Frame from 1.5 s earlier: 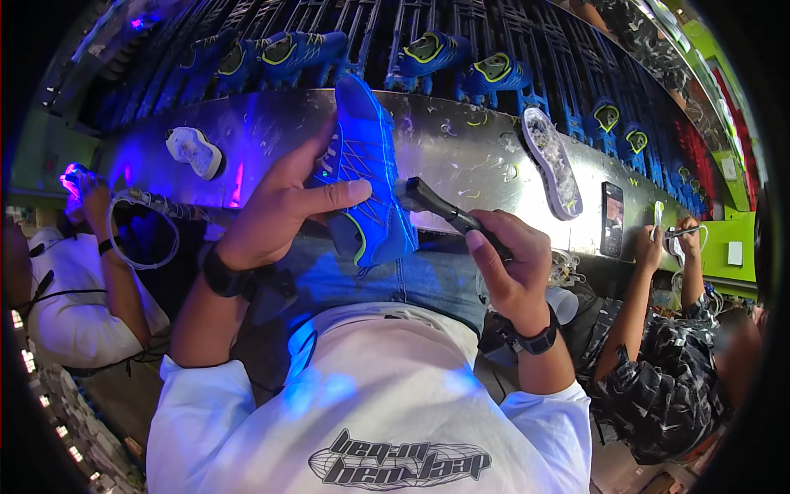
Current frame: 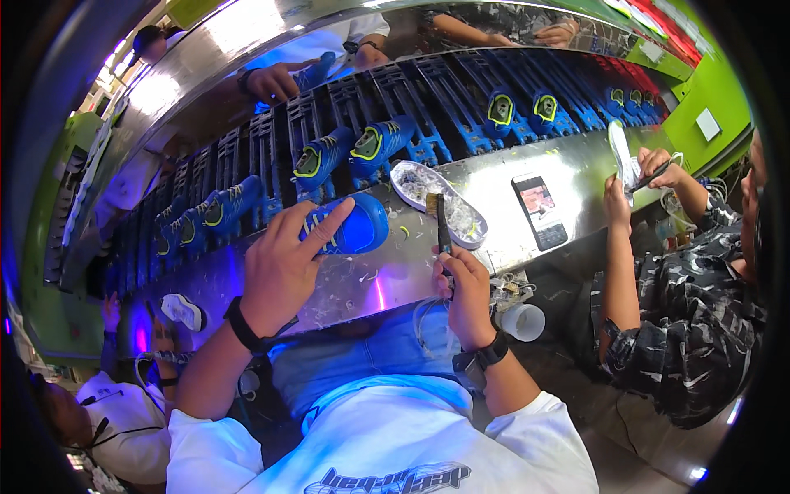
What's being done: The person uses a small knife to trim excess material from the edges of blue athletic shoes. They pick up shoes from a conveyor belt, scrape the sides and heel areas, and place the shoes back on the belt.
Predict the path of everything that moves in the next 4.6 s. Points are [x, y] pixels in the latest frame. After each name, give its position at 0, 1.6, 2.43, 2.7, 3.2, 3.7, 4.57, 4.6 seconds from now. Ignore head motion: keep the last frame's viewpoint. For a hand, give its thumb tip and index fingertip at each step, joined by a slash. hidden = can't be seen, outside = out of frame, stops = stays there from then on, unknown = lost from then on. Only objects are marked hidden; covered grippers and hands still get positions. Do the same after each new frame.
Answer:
black-handled brush-like trimming tool: [442, 235] [435, 220] [424, 217] [420, 217] [419, 219] [413, 221] [450, 217] [450, 218]
blue athletic shoe: [342, 227] [335, 215] [308, 226] [306, 226] [299, 225] [288, 234] [349, 218] [351, 219]
left hand: [316, 260]/[348, 203] [301, 249]/[333, 185] [287, 266]/[299, 193] [283, 268]/[297, 192] [276, 270]/[287, 195] [269, 277]/[279, 200] [300, 258]/[362, 186] [300, 259]/[363, 188]

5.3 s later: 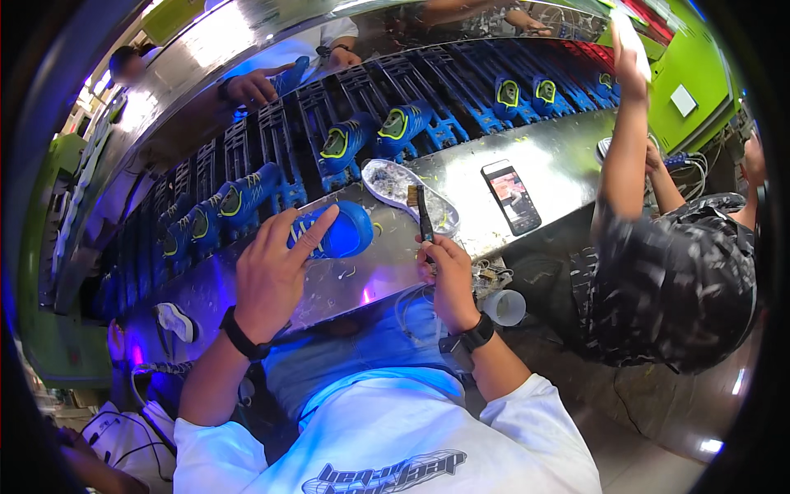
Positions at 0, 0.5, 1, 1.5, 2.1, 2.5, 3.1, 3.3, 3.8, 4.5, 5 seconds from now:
black-handled brush-like trimming tool: [423, 219] [387, 236] [307, 280] [277, 306] [283, 306] [284, 312] [273, 301] [264, 297] [258, 295] [281, 293] [308, 263]
blue athletic shoe: [331, 231] [274, 264] [229, 309] [199, 330] [203, 329] [200, 332] [213, 328] [217, 325] [228, 324] [234, 327] [239, 344]
left hand: [295, 262]/[331, 211] [292, 278]/[267, 221] [248, 306]/[237, 260] [221, 318]/[212, 276] [219, 315]/[214, 272] [210, 307]/[214, 273] [211, 302]/[232, 287] [212, 303]/[236, 291] [217, 310]/[250, 305] [239, 323]/[266, 324] [251, 307]/[271, 287]
right hand: [426, 244]/[418, 238] [398, 254]/[388, 254] [325, 295]/[324, 289] [294, 318]/[295, 305] [300, 315]/[302, 302] [302, 322]/[304, 310] [297, 309]/[291, 293] [287, 301]/[278, 284] [278, 295]/[269, 279] [294, 299]/[289, 284] [320, 270]/[330, 273]

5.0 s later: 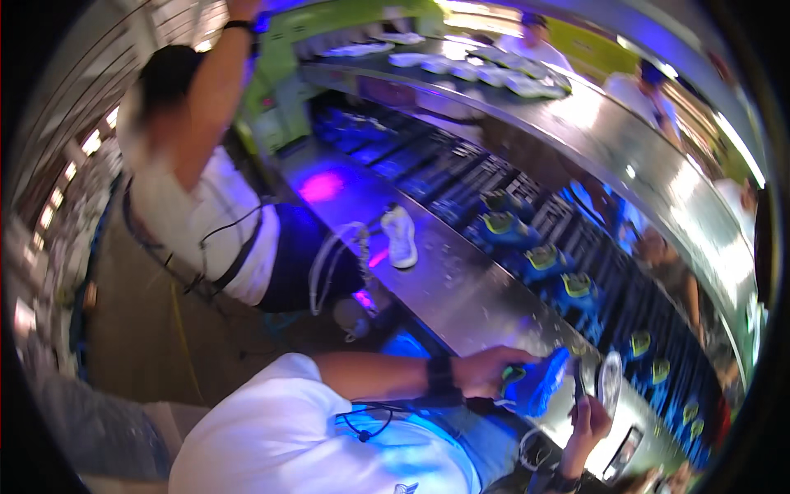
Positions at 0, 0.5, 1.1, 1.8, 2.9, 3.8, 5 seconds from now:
black-handled brush-like trimming tool: [579, 385] [579, 393] [605, 454] [597, 464] [534, 382] [467, 370] [503, 385]
blue athletic shoe: [535, 383] [554, 355] [696, 378] [680, 394] [672, 395] stops
blue athletic shoe: [638, 346] [638, 346] hidden hidden [473, 308] [424, 363] [479, 358]
left hand: [533, 359]/[550, 366] [527, 336]/[542, 331] [677, 377]/[688, 351] [675, 395]/[679, 379] [477, 332]/[489, 293] [429, 372]/[435, 354] [461, 360]/[488, 331]
right hand: [584, 400]/[575, 405] [580, 413]/[570, 405] [592, 471]/[591, 457] [585, 479]/[585, 467] [530, 405]/[533, 397] [469, 388]/[469, 384] [507, 408]/[516, 398]

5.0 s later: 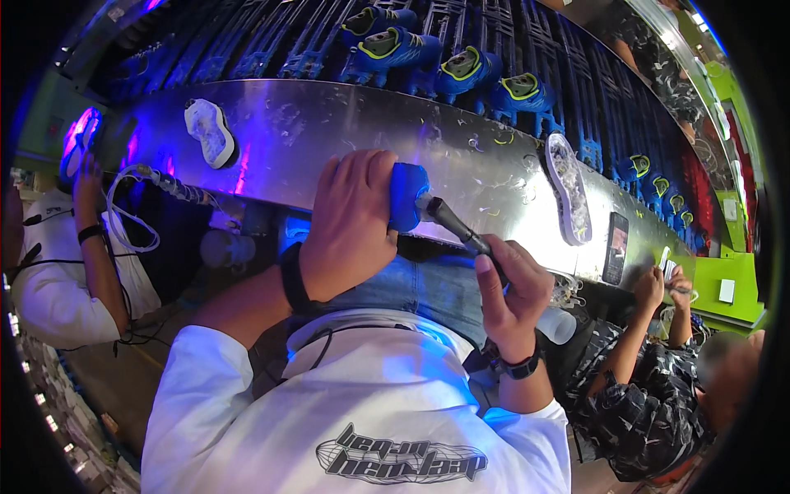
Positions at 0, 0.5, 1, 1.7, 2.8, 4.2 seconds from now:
black-handled brush-like trimming tool: [457, 226] [433, 194] [415, 213] [454, 183] [445, 232] [496, 193]
blue athletic shoe: [406, 198] [382, 161] [370, 149] [385, 204] [371, 175] [400, 183]
left hand: [384, 213]/[399, 158] [373, 191]/[382, 138] [366, 190]/[370, 124] [385, 255]/[374, 147] [370, 185]/[368, 120] [363, 159]/[404, 193]
right hand: [479, 257]/[484, 237] [443, 215]/[443, 198] [429, 233]/[431, 220] [476, 214]/[472, 200] [472, 256]/[471, 241] [532, 215]/[532, 181]

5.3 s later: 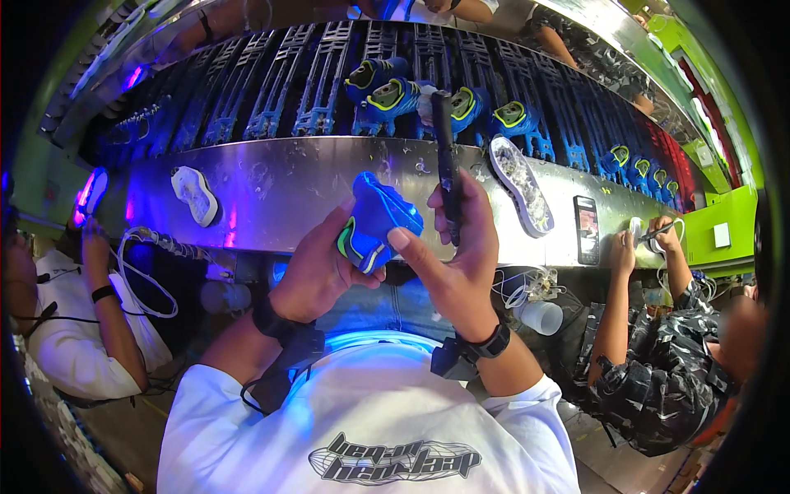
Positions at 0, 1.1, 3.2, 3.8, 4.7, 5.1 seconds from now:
black-handled brush-like trimming tool: [446, 161] [559, 215] [502, 232] [489, 237] [416, 223] [347, 190]
blue athletic shoe: [379, 222] [501, 139] [573, 142] stops
blue athletic shoe: [463, 107] hidden [328, 211] [325, 214] [301, 249] [311, 228]
left hand: [347, 209]/[381, 207] [487, 137]/[491, 116] [318, 241]/[319, 191] [316, 230]/[304, 187] [297, 256]/[302, 216] [277, 245]/[298, 191]
right hand: [389, 238]/[451, 170] [576, 255]/[560, 227] [519, 269]/[505, 241] [502, 267]/[487, 243] [435, 256]/[427, 228] [308, 246]/[344, 205]

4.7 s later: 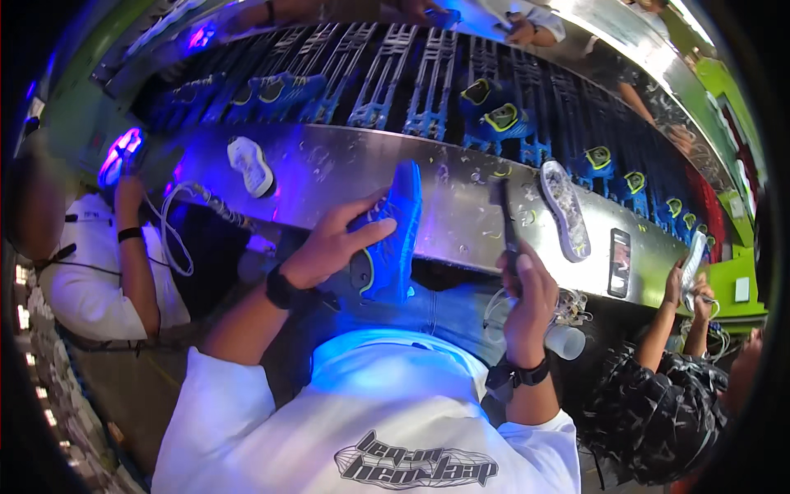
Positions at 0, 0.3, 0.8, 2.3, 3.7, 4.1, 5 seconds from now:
black-handled brush-like trimming tool: [509, 228] [463, 187] [432, 213] [391, 229] [414, 236] [411, 212] [405, 224]
blue athletic shoe: [393, 232] [414, 213] [372, 186] [340, 239] [373, 214] [370, 196] [344, 169]
left hand: [398, 236]/[402, 202] [393, 220]/[408, 178] [347, 202]/[361, 164] [350, 255]/[339, 228] [362, 227]/[364, 183] [358, 210]/[364, 170] [345, 199]/[342, 142]
right hand: [522, 258]/[514, 235] [426, 226]/[449, 199] [410, 254]/[430, 220] [400, 245]/[397, 245] [424, 258]/[428, 242] [428, 228]/[428, 212] [410, 238]/[412, 229]

